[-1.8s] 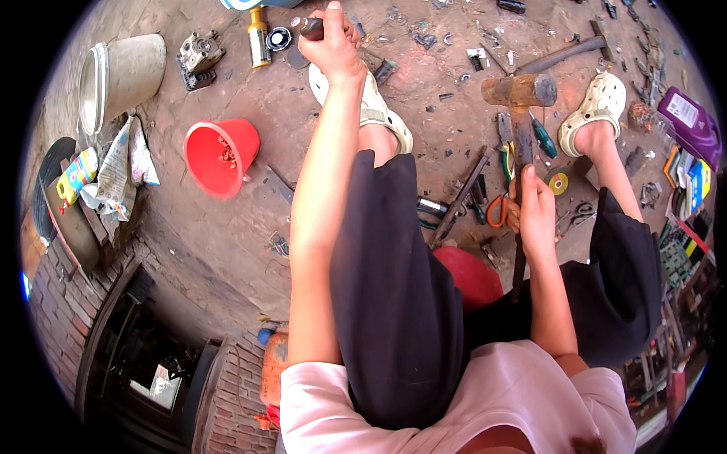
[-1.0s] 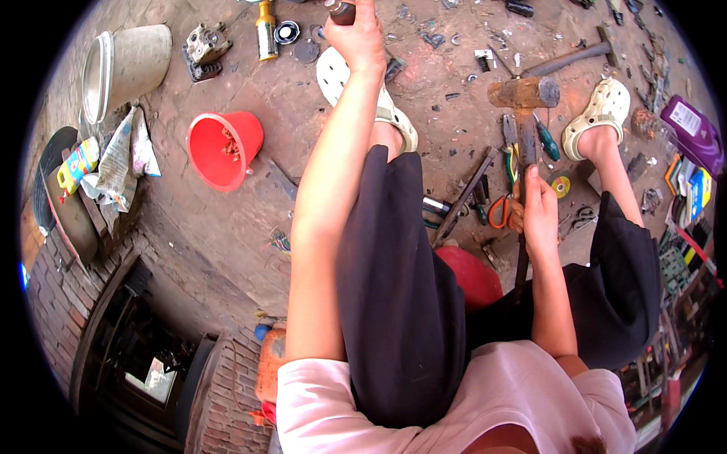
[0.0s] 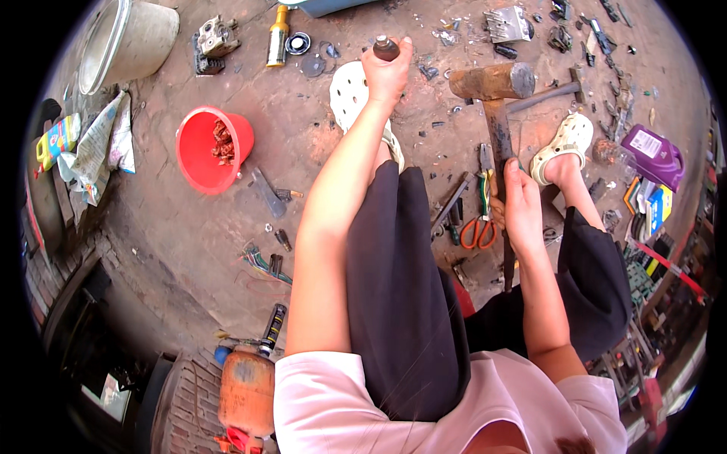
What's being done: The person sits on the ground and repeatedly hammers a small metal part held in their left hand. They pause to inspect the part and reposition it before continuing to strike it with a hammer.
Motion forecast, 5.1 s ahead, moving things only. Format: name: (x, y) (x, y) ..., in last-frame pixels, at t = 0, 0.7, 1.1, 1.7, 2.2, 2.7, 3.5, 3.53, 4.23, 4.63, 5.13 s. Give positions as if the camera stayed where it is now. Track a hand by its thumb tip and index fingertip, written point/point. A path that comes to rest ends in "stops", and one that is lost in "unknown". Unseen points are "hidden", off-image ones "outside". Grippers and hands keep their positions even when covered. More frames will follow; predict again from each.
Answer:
rusty sledge hammer: (498, 119) (487, 104) (540, 112) (569, 153) (481, 164) (466, 152) (522, 129) stops
brown-handled screwdriver: (386, 49) (432, 73) (440, 84) (459, 117) (475, 138) (519, 148) stops
small dark cylindrical motor part: (393, 96) (393, 96) (393, 96) (393, 96) (393, 96) (393, 96) (486, 144) (487, 146) (496, 147) (501, 151) (480, 134)
left hand: (409, 42)/(399, 62) (443, 76)/(445, 65) (459, 81)/(451, 79) (484, 115)/(466, 110) (468, 152)/(463, 138) (435, 135)/(432, 122) (464, 156)/(482, 130) (464, 157)/(484, 132) (478, 169)/(483, 138) (473, 173)/(486, 141) (455, 148)/(465, 123)
right hand: (509, 160)/(499, 196) (496, 142)/(491, 170) (516, 166)/(513, 179) (570, 198)/(548, 221) (479, 188)/(477, 205) (467, 191)/(476, 185) (492, 149)/(510, 133) (494, 149)/(510, 136) (503, 153)/(509, 137) (496, 161)/(505, 147) (503, 144)/(493, 139)

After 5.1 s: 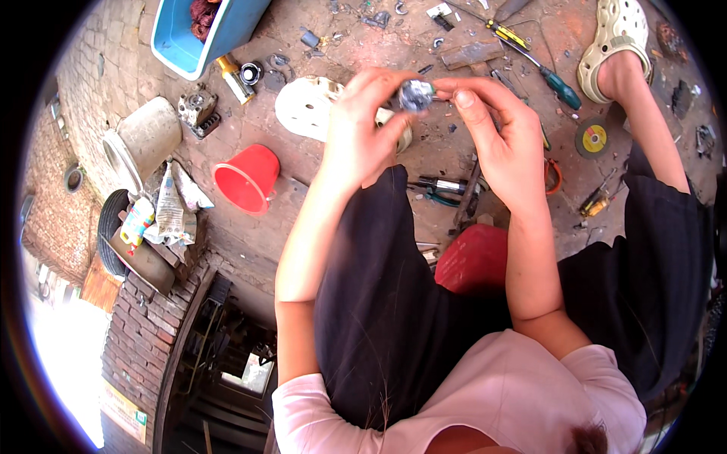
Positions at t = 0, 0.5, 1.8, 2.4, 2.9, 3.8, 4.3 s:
rusty sledge hammer: (477, 62) (477, 62) (486, 81) (489, 83) (490, 84) (486, 84) (477, 85)
brown-handled screwdriver: (444, 96) (444, 96) (439, 100) (433, 115) (263, 97) (288, 66) (279, 70)
small dark cylindrical motor part: (415, 96) (369, 55) (365, 59) stops
left hand: (417, 114)/(411, 79) (360, 63)/(355, 51) (429, 98)/(430, 90) (427, 114)/(438, 100) (288, 60)/(297, 78) (325, 48)/(298, 48) (317, 48)/(294, 49)
right hand: (456, 95)/(450, 87) (449, 102)/(449, 98) (491, 111)/(507, 102) (504, 109)/(519, 107) (497, 114)/(516, 107) (488, 115)/(493, 117) (478, 107)/(478, 128)

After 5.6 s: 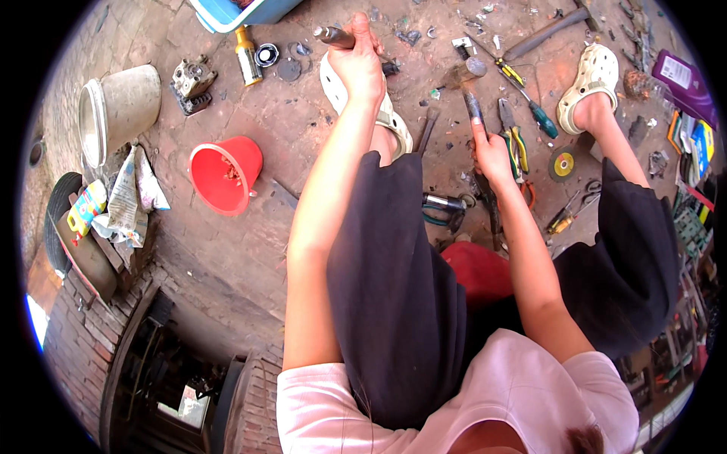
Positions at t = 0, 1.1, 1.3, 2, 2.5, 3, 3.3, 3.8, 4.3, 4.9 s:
rusty sledge hammer: (470, 100) (535, 99) (534, 115) (515, 115) (523, 110) (670, 203) (524, 84) (543, 133) (531, 131) (544, 107)
brown-handled screwdriver: (341, 40) (337, 63) (347, 52) (357, 54) (363, 60) (416, 53) (396, 54) (351, 61) (365, 61) (401, 61)
left hand: (360, 17)/(369, 37) (355, 34)/(357, 49) (364, 31)/(358, 49) (381, 31)/(372, 52) (386, 36)/(389, 56) (426, 42)/(415, 60) (406, 43)/(399, 54) (374, 36)/(372, 64) (390, 36)/(378, 68) (422, 45)/(406, 66)
right hand: (473, 120)/(473, 151) (545, 149)/(537, 183) (544, 159)/(532, 194) (528, 159)/(520, 189) (536, 156)/(525, 188) (585, 249)/(551, 203) (530, 140)/(523, 171) (550, 179)/(536, 209) (542, 176)/(534, 205) (555, 169)/(540, 194)

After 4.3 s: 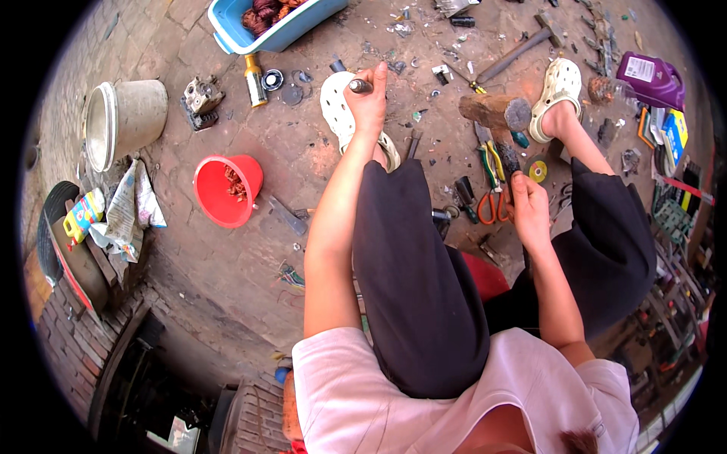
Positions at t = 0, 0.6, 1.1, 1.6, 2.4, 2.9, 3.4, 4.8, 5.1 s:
rusty sledge hammer: (501, 136) (508, 112) (461, 127) (501, 145) (489, 134) (483, 142) (442, 163) hidden (458, 215)
brown-handled screwdriver: (361, 86) (391, 87) (391, 93) (358, 97) (392, 98) (317, 111) (251, 167) (295, 160) (315, 106)
left hand: (383, 65)/(372, 93) (409, 73)/(395, 91) (407, 77)/(397, 93) (377, 74)/(373, 97) (409, 83)/(397, 96) (317, 89)/(331, 109) (264, 151)/(269, 166) (303, 138)/(305, 155) (334, 88)/(330, 106)
right hand: (513, 172)/(510, 200) (521, 159)/(512, 184) (478, 154)/(489, 171) (515, 181)/(508, 208) (488, 179)/(485, 179) (488, 171)/(493, 189) (453, 181)/(466, 180) (379, 101)/(379, 86) (417, 113)/(426, 101)

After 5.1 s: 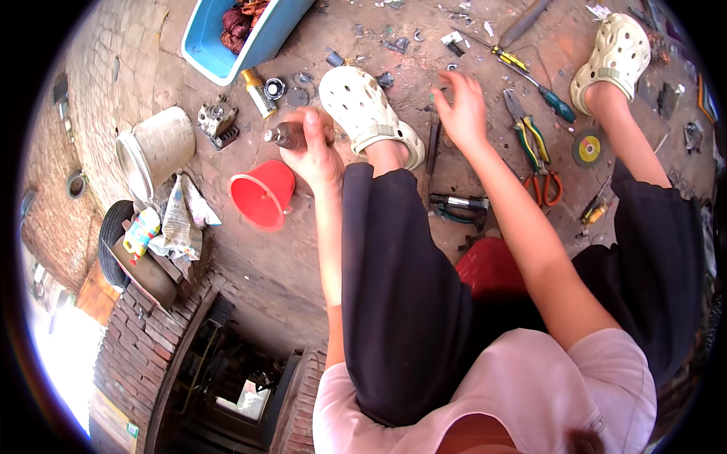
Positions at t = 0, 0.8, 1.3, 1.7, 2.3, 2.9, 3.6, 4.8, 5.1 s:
rusty sledge hammer: (500, 202) (500, 202) (500, 202) (500, 202) (483, 151) (483, 148) (489, 117) (493, 102) (487, 115)
brown-handled screwdriver: (292, 136) (338, 80) (320, 90) (317, 84) (338, 77) (342, 75) (345, 76) (333, 85) (331, 87)
left hand: (305, 113)/(310, 129) (352, 56)/(358, 75) (326, 64)/(335, 81) (327, 61)/(333, 75) (369, 58)/(364, 68) (363, 55)/(371, 71) (357, 55)/(372, 73) (345, 59)/(356, 82) (341, 59)/(357, 81)
right hand: (435, 93)/(443, 78) (437, 119)/(447, 108) (406, 75)/(404, 75) (469, 132)/(481, 118) (491, 178)/(508, 168) (492, 175)/(505, 166) (500, 144)/(497, 168) (527, 157)/(521, 193) (519, 163)/(513, 197)

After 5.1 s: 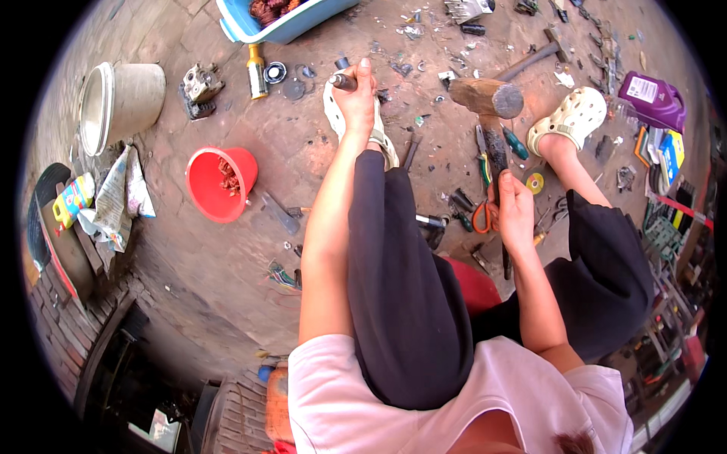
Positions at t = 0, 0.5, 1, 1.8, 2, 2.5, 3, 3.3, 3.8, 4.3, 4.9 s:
rusty sledge hammer: (492, 127) (491, 126) (668, 193) (515, 123) (510, 122) (637, 200) (461, 133) (512, 125) (491, 151) (490, 145) (429, 111)
brown-handled screwdriver: (345, 82) (359, 79) (397, 80) (354, 87) (362, 82) (403, 78) (409, 88) (377, 87) (348, 91) (373, 82) (399, 75)
left hand: (365, 61)/(369, 85) (380, 60)/(381, 82) (411, 67)/(406, 82) (375, 66)/(373, 90) (384, 64)/(381, 87) (418, 71)/(411, 81) (420, 81)/(414, 85) (398, 74)/(390, 89) (372, 74)/(362, 91) (393, 68)/(381, 86) (412, 63)/(403, 71)
right hand: (505, 169)/(493, 200) (499, 169)/(491, 199) (556, 198)/(519, 183) (516, 167)/(504, 196) (510, 165)/(500, 195) (554, 191)/(510, 179) (487, 160)/(481, 181) (519, 171)/(507, 193) (494, 192)/(487, 219) (491, 187)/(486, 216) (458, 148)/(468, 171)

